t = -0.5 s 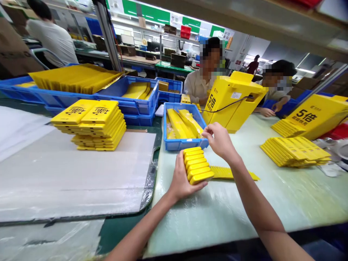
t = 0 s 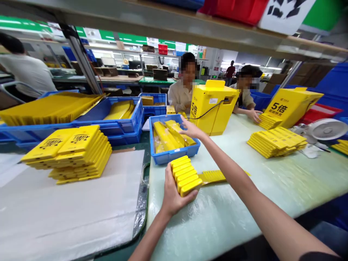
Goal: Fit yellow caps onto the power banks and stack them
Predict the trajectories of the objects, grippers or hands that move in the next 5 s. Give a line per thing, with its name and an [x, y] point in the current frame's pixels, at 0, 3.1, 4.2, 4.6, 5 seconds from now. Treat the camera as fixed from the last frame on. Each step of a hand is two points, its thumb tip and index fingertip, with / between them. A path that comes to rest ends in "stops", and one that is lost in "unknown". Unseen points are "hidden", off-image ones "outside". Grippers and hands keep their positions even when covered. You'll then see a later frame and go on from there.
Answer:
stack of yellow power banks: [82, 146] [82, 146] [102, 152] [166, 191] [188, 185]
left hand: [196, 189]/[172, 162] [105, 175]/[85, 173] [96, 179]/[97, 169] [163, 201]/[162, 178] [198, 198]/[178, 165]
right hand: [182, 129]/[179, 120] [197, 139]/[204, 153] [97, 148]/[94, 156] [161, 173]/[155, 178] [191, 160]/[194, 185]

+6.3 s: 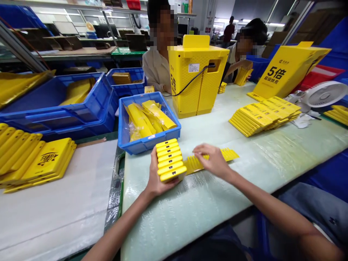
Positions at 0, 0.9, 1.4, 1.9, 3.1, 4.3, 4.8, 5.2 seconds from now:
stack of yellow power banks: [170, 160] [171, 160] [174, 160] [176, 161] stops
bunch of thin yellow cap strips: hidden hidden [197, 148] [175, 151] [192, 161] [192, 157] [186, 163] [186, 165]
left hand: [180, 178]/[162, 145] [181, 179]/[160, 145] [182, 181]/[159, 146] [188, 178]/[160, 148] stops
right hand: [193, 156]/[188, 158] [189, 158]/[190, 160] [190, 139]/[193, 142] [163, 138]/[173, 143] [165, 152]/[179, 150] [163, 153]/[179, 150] [165, 146]/[172, 147] [160, 146]/[170, 147]

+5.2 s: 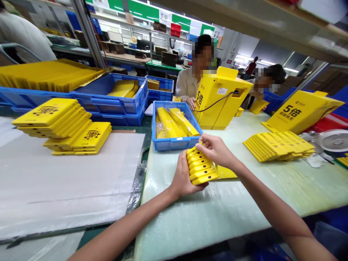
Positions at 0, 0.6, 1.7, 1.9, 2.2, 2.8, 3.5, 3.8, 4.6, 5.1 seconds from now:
bunch of thin yellow cap strips: [215, 167] [218, 164] [220, 163] [221, 162] [219, 162] [225, 156] [224, 164] [223, 168] [225, 168] [237, 161]
right hand: [196, 146]/[202, 148] [195, 145]/[204, 149] [195, 149]/[208, 149] [195, 149]/[208, 149] [196, 149]/[206, 148] [202, 141]/[213, 149] [206, 147]/[209, 152] [205, 150]/[209, 155] [207, 151]/[215, 155] [212, 146]/[215, 144]

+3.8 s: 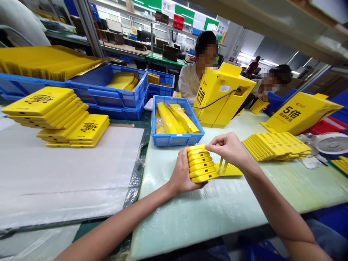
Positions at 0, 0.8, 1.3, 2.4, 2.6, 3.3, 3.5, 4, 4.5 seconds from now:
bunch of thin yellow cap strips: [223, 166] [224, 166] [238, 159] [227, 165] [226, 164] hidden hidden hidden hidden
thin yellow cap strip: hidden hidden hidden hidden hidden hidden hidden [210, 162] [221, 161]
right hand: [206, 147]/[209, 152] [207, 149]/[215, 153] [213, 144]/[216, 142] [208, 154]/[210, 152] [209, 150]/[214, 152] [221, 161]/[217, 162] [214, 166]/[208, 165] [212, 161]/[208, 162] [219, 156]/[218, 154]

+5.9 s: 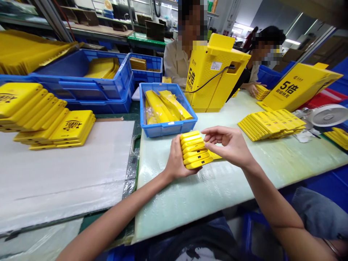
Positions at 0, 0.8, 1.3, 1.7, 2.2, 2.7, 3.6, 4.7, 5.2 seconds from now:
pair of thin yellow cap strips: hidden hidden hidden hidden hidden hidden [212, 143] [210, 164] [206, 152]
right hand: [203, 145]/[200, 135] [199, 145]/[195, 141] [198, 146]/[195, 141] [196, 145]/[204, 140] [209, 145]/[208, 145] [208, 153]/[207, 150] [213, 138]/[216, 140] [202, 146]/[204, 152] [208, 145]/[214, 142]

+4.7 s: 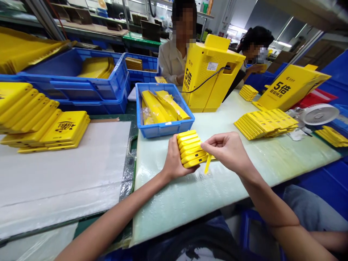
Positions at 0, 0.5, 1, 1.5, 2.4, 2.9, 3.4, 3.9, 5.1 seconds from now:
pair of thin yellow cap strips: [207, 163] [203, 152] [194, 156] [193, 157] hidden hidden hidden hidden hidden
thin yellow cap strip: hidden hidden hidden hidden hidden hidden [216, 144] [195, 160] [193, 162]
right hand: [200, 146]/[201, 151] [205, 144]/[212, 141] [197, 152]/[201, 151] [198, 153]/[202, 151] [214, 147]/[213, 149] [212, 148]/[214, 148] [217, 141]/[224, 142] [201, 155]/[207, 156] [196, 155]/[201, 160]

